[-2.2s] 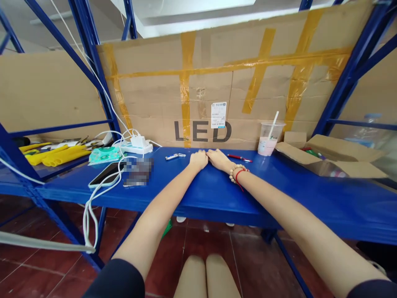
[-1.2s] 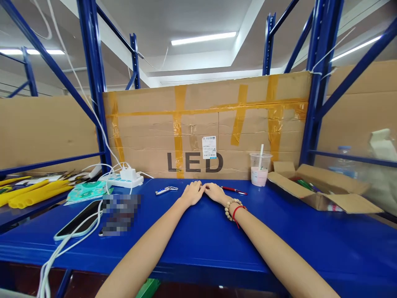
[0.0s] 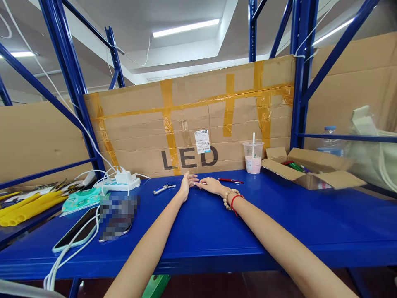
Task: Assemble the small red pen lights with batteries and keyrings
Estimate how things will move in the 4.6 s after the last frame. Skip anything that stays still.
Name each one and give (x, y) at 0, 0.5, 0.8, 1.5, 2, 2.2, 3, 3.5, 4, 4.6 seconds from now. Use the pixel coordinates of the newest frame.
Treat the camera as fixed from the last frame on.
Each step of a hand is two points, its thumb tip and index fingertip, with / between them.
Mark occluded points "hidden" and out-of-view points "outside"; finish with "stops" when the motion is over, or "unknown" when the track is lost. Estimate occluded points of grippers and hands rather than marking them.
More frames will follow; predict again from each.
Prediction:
red pen light with keyring: (196, 183) (197, 184) (197, 184) (196, 183) (204, 183) (204, 182) (227, 185) (229, 186) (227, 181) (227, 181)
silver pen light with keyring: (163, 190) (163, 190) (163, 190) (163, 190) (163, 190) (163, 190) (163, 190) (163, 190) (164, 191) (197, 184)
left hand: (188, 171)/(196, 177) (188, 172)/(197, 178) (188, 171)/(199, 179) (188, 175)/(196, 179) (189, 184)/(191, 186) (190, 185)/(190, 186) (192, 185)/(192, 187) (184, 183)/(177, 182) (180, 185)/(174, 185) (189, 183)/(193, 178)
right hand: (195, 183)/(199, 190) (194, 185)/(199, 190) (194, 186)/(198, 190) (196, 183)/(201, 189) (201, 182)/(207, 186) (204, 182)/(206, 181) (217, 180)/(218, 179) (217, 182)/(221, 180) (219, 177)/(217, 174) (204, 182)/(200, 181)

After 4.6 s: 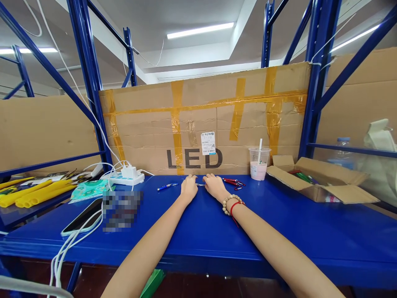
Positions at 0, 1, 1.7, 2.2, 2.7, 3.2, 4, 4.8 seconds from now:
left hand: (193, 183)/(197, 179) (199, 184)/(198, 184) (196, 181)/(195, 183) (197, 182)/(196, 186) (199, 181)/(197, 185) (199, 181)/(198, 186) (190, 173)/(197, 177) (191, 173)/(199, 178)
right hand: (207, 183)/(204, 182) (203, 184)/(201, 185) (199, 188)/(200, 188) (199, 188)/(201, 185) (200, 184)/(201, 184) (199, 186)/(202, 186) stops

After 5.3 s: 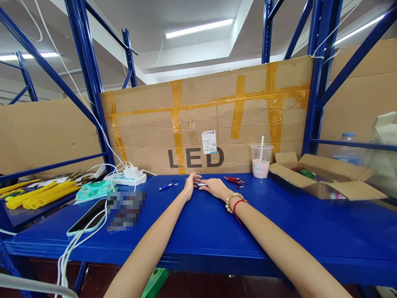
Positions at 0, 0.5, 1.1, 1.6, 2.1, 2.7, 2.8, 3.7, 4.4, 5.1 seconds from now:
silver pen light with keyring: (201, 185) (201, 185) (201, 183) (219, 185) (238, 187) (242, 186) (242, 184) (233, 182) stops
blue pen light with keyring: (167, 186) (167, 186) (167, 186) (167, 186) (167, 186) (167, 186) (167, 186) (202, 182) stops
left hand: (195, 172)/(202, 178) (195, 173)/(203, 179) (195, 173)/(202, 178) (194, 172)/(202, 178) (193, 171)/(202, 178) (194, 172)/(203, 179) (197, 175)/(200, 181) (199, 186)/(202, 181) (205, 184)/(203, 178) (200, 183)/(203, 180)
right hand: (200, 187)/(199, 184) (200, 186)/(201, 183) (202, 183)/(206, 185) (213, 184)/(217, 180) (226, 179)/(233, 178) (231, 180)/(231, 180) (231, 178)/(230, 179) (207, 183)/(204, 181) (206, 184)/(206, 185) (204, 183)/(205, 182)

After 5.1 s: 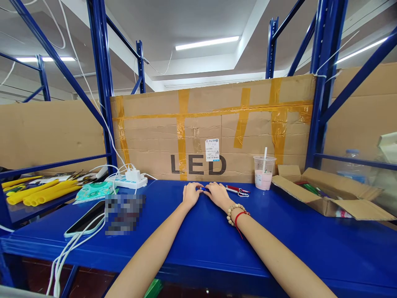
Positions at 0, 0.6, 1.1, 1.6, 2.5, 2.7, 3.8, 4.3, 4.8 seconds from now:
left hand: (202, 190)/(204, 188) (199, 192)/(201, 190) (200, 192)/(202, 189) (200, 190)/(201, 188) (198, 187)/(200, 187) (195, 181)/(199, 182) stops

